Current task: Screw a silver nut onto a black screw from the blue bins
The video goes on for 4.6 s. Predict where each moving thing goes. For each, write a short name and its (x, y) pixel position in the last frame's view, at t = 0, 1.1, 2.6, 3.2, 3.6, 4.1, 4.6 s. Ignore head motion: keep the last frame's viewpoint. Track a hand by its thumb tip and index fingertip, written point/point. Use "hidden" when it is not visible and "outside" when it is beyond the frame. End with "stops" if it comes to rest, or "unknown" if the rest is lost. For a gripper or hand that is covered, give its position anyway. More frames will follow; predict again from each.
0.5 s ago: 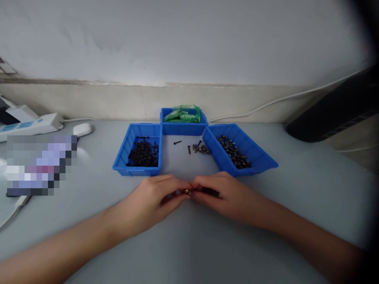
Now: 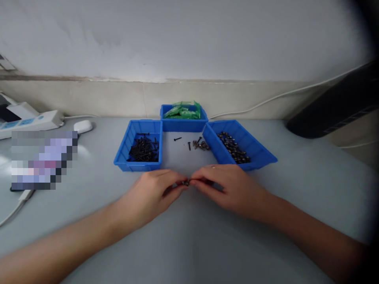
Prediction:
black screw: (189, 146) (189, 146) (189, 146) (189, 146) (189, 146) (185, 155) (185, 163)
left hand: (184, 187)/(186, 186) (183, 189)/(187, 184) (185, 195)/(186, 193) (183, 189)/(189, 185) (184, 194)/(186, 193) (185, 196)/(185, 196) (184, 197)/(184, 197)
right hand: (193, 183)/(189, 187) (193, 187)/(198, 199) (224, 146)/(228, 148) (215, 154)/(209, 152) (186, 174)/(184, 157) (185, 174)/(182, 164) (191, 172)/(187, 175)

